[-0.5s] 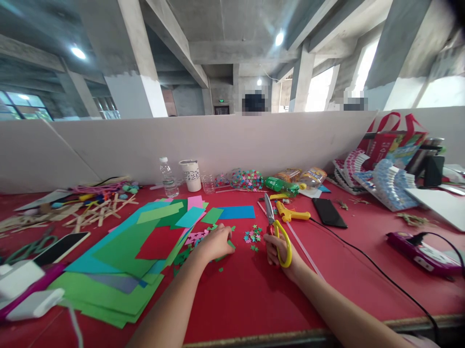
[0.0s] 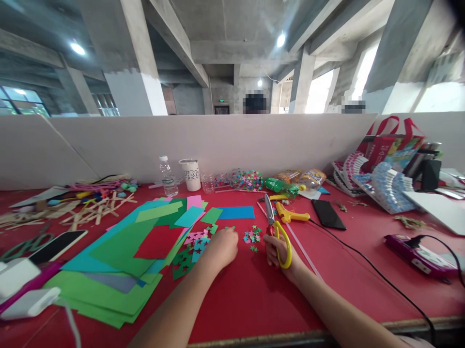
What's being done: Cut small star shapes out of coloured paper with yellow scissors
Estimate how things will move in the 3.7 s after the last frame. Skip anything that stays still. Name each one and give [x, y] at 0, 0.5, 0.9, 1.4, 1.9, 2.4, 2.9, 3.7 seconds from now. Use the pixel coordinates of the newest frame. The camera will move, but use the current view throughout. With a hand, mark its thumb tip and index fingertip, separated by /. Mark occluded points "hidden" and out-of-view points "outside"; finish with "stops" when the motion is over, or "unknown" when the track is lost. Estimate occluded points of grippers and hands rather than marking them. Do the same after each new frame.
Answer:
yellow and red handled scissors: [277, 233] [275, 233] [275, 233] [279, 232] [271, 234] [267, 237] [264, 237] [267, 240]
small green paper rectangle: [238, 247] [249, 246] [257, 246] [254, 237] [253, 238] [251, 232] [245, 221] [244, 223]
left hand: [232, 243]/[236, 245] [260, 247]/[263, 250] [260, 243]/[263, 244] [254, 240]/[253, 234] [255, 244]/[253, 242] [250, 236]/[251, 238] [246, 224]/[243, 228] [244, 227]/[242, 228]
right hand: [262, 231]/[265, 248] [261, 233]/[264, 249] [261, 235]/[260, 240] [261, 233]/[258, 236] [256, 237]/[259, 241] [256, 239]/[261, 247] [256, 244]/[261, 245] [265, 243]/[274, 249]

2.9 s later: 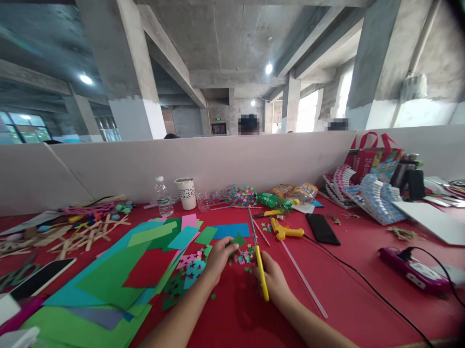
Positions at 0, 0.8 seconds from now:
right hand: [250, 265]/[256, 266] [259, 263]/[268, 269]

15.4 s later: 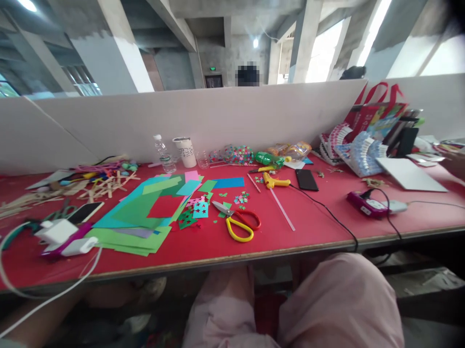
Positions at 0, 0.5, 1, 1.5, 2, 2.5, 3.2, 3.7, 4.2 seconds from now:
yellow and red handled scissors: [237, 221] [237, 221] [237, 221] [233, 226] [245, 194] [247, 202] [248, 199] [249, 198] [252, 201]
small green paper rectangle: [225, 209] [225, 209] [225, 209] [225, 209] [225, 209] [226, 206] [235, 203] stops

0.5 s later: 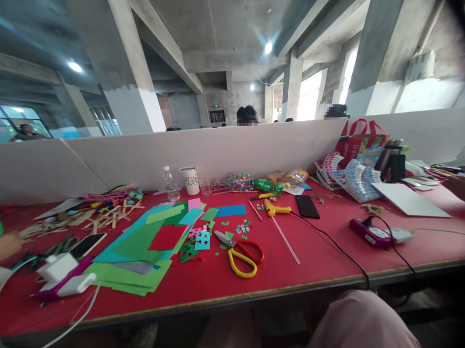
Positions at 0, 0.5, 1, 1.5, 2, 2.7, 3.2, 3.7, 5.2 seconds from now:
yellow and red handled scissors: [240, 254] [240, 254] [238, 257] [249, 222] [252, 230] [253, 227] [254, 226] [257, 229] [252, 242]
small green paper rectangle: [227, 240] [227, 240] [227, 240] [227, 240] [231, 235] [240, 232] [243, 228] [242, 230] [221, 222]

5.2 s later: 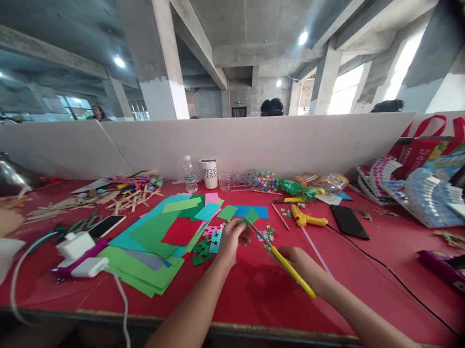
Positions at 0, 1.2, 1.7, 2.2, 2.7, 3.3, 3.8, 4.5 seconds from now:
yellow and red handled scissors: [278, 255] [281, 235] [276, 228] [279, 227] [277, 228] [275, 230] [275, 233] [274, 238]
small green paper rectangle: [243, 225] [265, 235] [255, 220] [245, 213] [243, 212] [237, 208] [243, 210] [242, 211]
left hand: [248, 223]/[248, 226] [267, 241]/[267, 244] [260, 222]/[259, 227] [249, 216]/[249, 223] [247, 215]/[247, 221] [241, 211]/[241, 217] [246, 213]/[247, 219] [247, 214]/[248, 221]
right hand: [270, 259]/[288, 267] [271, 241]/[274, 245] [266, 227]/[273, 233] [267, 225]/[277, 236] [264, 228]/[275, 238] [266, 233]/[270, 242] unknown

